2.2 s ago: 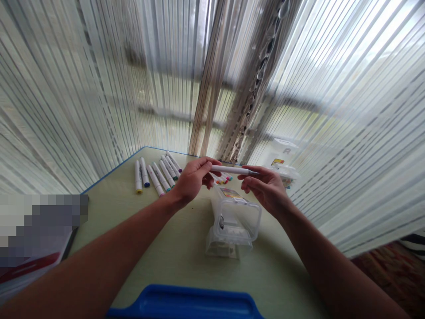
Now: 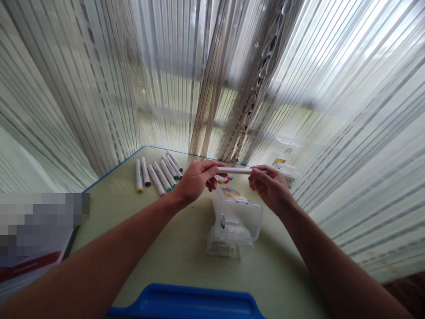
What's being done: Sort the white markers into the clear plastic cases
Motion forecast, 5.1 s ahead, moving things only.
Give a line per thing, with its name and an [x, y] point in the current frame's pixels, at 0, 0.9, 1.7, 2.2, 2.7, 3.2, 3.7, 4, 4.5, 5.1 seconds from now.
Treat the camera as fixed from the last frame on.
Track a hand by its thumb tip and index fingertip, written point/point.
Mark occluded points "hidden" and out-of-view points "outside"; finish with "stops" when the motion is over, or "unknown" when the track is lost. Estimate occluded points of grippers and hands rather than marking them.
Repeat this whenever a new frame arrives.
left hand: [222, 169]/[228, 167] [230, 177]/[228, 172] [222, 169]/[229, 166] [226, 173]/[226, 172] [219, 167]/[223, 168] [231, 177]/[227, 174] [227, 174]/[229, 175] [231, 181]/[229, 177] [226, 175]/[231, 173] [222, 169]/[228, 169]

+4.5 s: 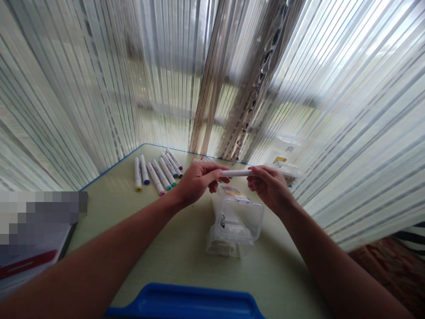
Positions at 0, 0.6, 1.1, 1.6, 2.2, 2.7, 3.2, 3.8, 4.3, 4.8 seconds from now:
left hand: [226, 173]/[232, 172] [222, 167]/[228, 168] [220, 165]/[223, 165] [224, 168]/[223, 165] [225, 170]/[228, 168] [229, 174]/[227, 172] [216, 163]/[223, 162] [229, 173]/[227, 172] [223, 168]/[227, 168] [227, 171]/[226, 169]

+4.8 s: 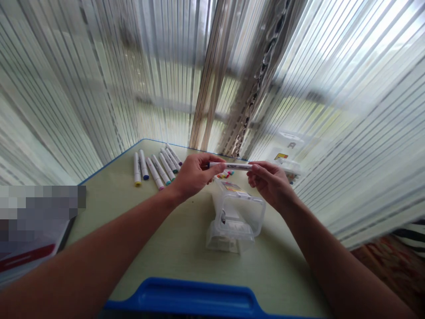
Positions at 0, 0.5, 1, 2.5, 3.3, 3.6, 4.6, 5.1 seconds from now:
left hand: [227, 167]/[227, 165] [217, 160]/[225, 159] [228, 167]/[227, 164] [229, 167]/[229, 168] [229, 167]/[228, 169] [228, 166]/[229, 167] [222, 155]/[227, 163] [222, 159]/[222, 164]

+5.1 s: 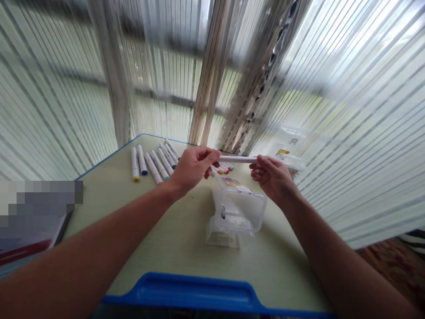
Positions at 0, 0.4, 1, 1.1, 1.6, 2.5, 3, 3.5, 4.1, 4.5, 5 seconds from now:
left hand: [222, 153]/[222, 159] [227, 160]/[224, 160] [226, 159]/[226, 159] [226, 159]/[225, 158] [222, 156]/[222, 158] [227, 157]/[224, 150] [226, 156]/[224, 150] [227, 161]/[227, 157] [226, 160]/[224, 159] stops
right hand: [258, 157]/[256, 161] [258, 156]/[256, 162] [255, 159]/[252, 168] [254, 160]/[252, 169] [249, 167]/[247, 160] [247, 168]/[246, 163] [250, 164]/[249, 160] [253, 160]/[249, 161] [251, 163]/[248, 168] [250, 165]/[247, 163] [250, 165]/[248, 163]

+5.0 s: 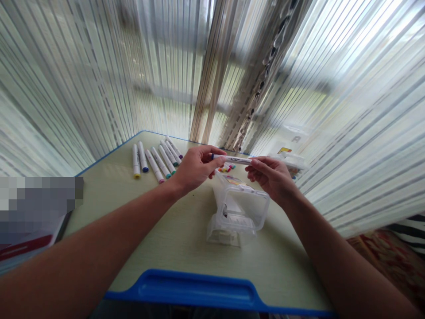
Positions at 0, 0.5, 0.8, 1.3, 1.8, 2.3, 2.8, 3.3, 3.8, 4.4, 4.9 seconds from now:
white marker with blue end: [236, 160] [235, 161] [234, 159] [239, 161] [242, 166] [237, 158] [245, 165] [241, 161] stops
left hand: [229, 160]/[228, 158] [224, 152]/[228, 159] [225, 153]/[225, 153] [240, 160]/[239, 151] [249, 169]/[248, 158] [230, 156]/[229, 152] [244, 173]/[241, 162] [226, 165]/[227, 159] [226, 166]/[227, 162] [231, 166]/[230, 164] [230, 160]/[230, 161]
right hand: [253, 163]/[250, 162] [249, 165]/[246, 162] [247, 167]/[246, 162] [245, 177]/[243, 169] [247, 179]/[245, 170] [254, 163]/[250, 159] [256, 169]/[252, 164] [256, 164]/[255, 158] [254, 165]/[253, 155] [260, 157]/[256, 159] [259, 158]/[256, 159]

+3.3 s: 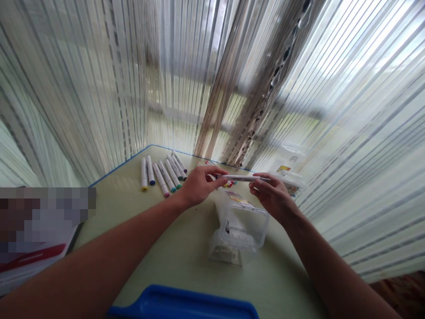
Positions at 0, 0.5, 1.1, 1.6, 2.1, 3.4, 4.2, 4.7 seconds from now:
white marker with blue end: [242, 178] [241, 178] [242, 178] [241, 178] [244, 181] [240, 178] [244, 174] [253, 176]
left hand: [229, 181]/[229, 176] [229, 182]/[230, 179] [233, 183]/[233, 181] [232, 178]/[233, 178] [243, 186]/[239, 178] [235, 180]/[234, 176] [235, 174]/[235, 170] [235, 174]/[237, 171]
right hand: [256, 182]/[256, 176] [255, 183]/[254, 174] [260, 175]/[257, 177] [259, 177]/[257, 177] [257, 186]/[254, 183] [257, 182]/[256, 179] [261, 180]/[259, 175] [271, 184]/[267, 176]

